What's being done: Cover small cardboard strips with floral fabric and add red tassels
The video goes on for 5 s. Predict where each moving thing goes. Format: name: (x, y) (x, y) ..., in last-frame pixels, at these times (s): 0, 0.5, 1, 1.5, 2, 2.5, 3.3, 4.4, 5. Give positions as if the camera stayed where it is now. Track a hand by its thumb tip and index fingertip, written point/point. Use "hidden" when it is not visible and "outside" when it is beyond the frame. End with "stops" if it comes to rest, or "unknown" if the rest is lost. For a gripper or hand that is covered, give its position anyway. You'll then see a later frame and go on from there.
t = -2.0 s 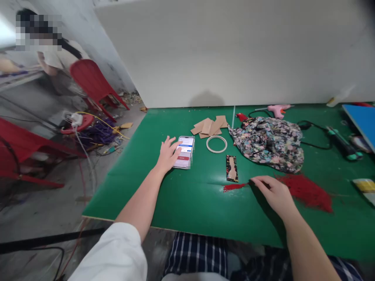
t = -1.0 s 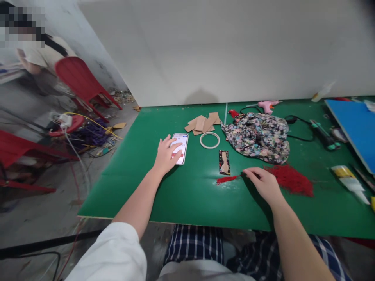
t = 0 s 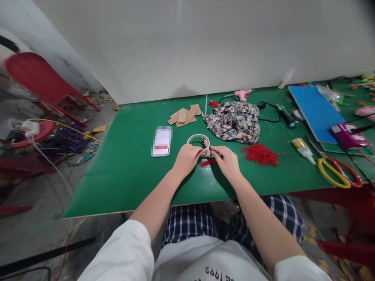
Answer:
left hand: (204, 153)/(203, 153) (203, 153)/(208, 150) (198, 155)/(209, 147) (199, 155)/(209, 148) (200, 156)/(208, 149) (200, 156)/(208, 150) (201, 153)/(204, 148) (202, 153)/(204, 149) (203, 156)/(203, 155)
right hand: (213, 152)/(208, 148) (209, 150)/(204, 148) (210, 151)/(205, 150) (208, 151)/(206, 149) (208, 152)/(205, 151) (207, 152)/(207, 146) (207, 153)/(208, 143) (206, 153)/(204, 153) (206, 156)/(205, 157)

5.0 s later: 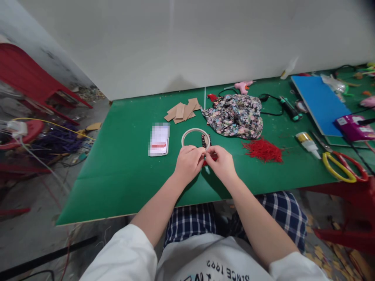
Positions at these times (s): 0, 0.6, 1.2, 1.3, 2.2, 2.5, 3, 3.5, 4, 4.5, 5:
thin white tape roll: (196, 140) (194, 139) (194, 143) (194, 144) (180, 139) (180, 145) stops
small white piece of tape with paper backing: hidden hidden hidden hidden (215, 148) (213, 147) (209, 150) (208, 148) (209, 149) (207, 153) (207, 152)
left hand: (204, 155)/(205, 154) (204, 156)/(205, 158) (204, 154)/(205, 153) (204, 154)/(204, 152) (192, 147)/(193, 146) (204, 153)/(204, 151) (208, 152)/(207, 153) (207, 150)/(207, 152) (197, 153)/(203, 148) (204, 161)/(208, 159) (204, 160)/(208, 157)
right hand: (207, 155)/(206, 156) (206, 153)/(206, 155) (208, 153)/(205, 150) (209, 153)/(205, 151) (216, 146)/(215, 147) (223, 141)/(213, 147) (214, 148)/(209, 148) (213, 149)/(211, 151) (212, 147)/(212, 150) (211, 149)/(211, 153) (210, 150)/(211, 152)

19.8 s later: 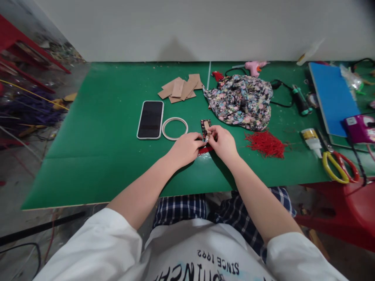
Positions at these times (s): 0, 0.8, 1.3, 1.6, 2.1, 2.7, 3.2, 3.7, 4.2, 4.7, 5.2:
cardboard strip wrapped in floral fabric: (207, 131) (207, 132) (207, 132) (208, 132) (207, 132) (209, 132) (209, 131) (214, 135) (217, 133) stops
small white piece of tape with paper backing: (207, 139) (207, 140) (209, 140) (209, 140) (211, 140) (227, 134) stops
left hand: (198, 145)/(207, 145) (197, 145)/(207, 140) (199, 145)/(208, 142) (200, 145)/(209, 140) (202, 145)/(209, 141) (201, 145)/(209, 138) (210, 147)/(211, 137) (206, 146)/(214, 141) (215, 157)/(221, 141) (212, 150)/(214, 144) (207, 148)/(209, 142)
right hand: (211, 136)/(208, 131) (212, 136)/(213, 140) (214, 136)/(216, 139) (215, 136)/(216, 140) (215, 135)/(216, 139) (239, 133)/(234, 129) (218, 146)/(217, 147) (216, 153)/(216, 150) (214, 154)/(213, 154) (213, 154)/(212, 152) (219, 139)/(216, 141)

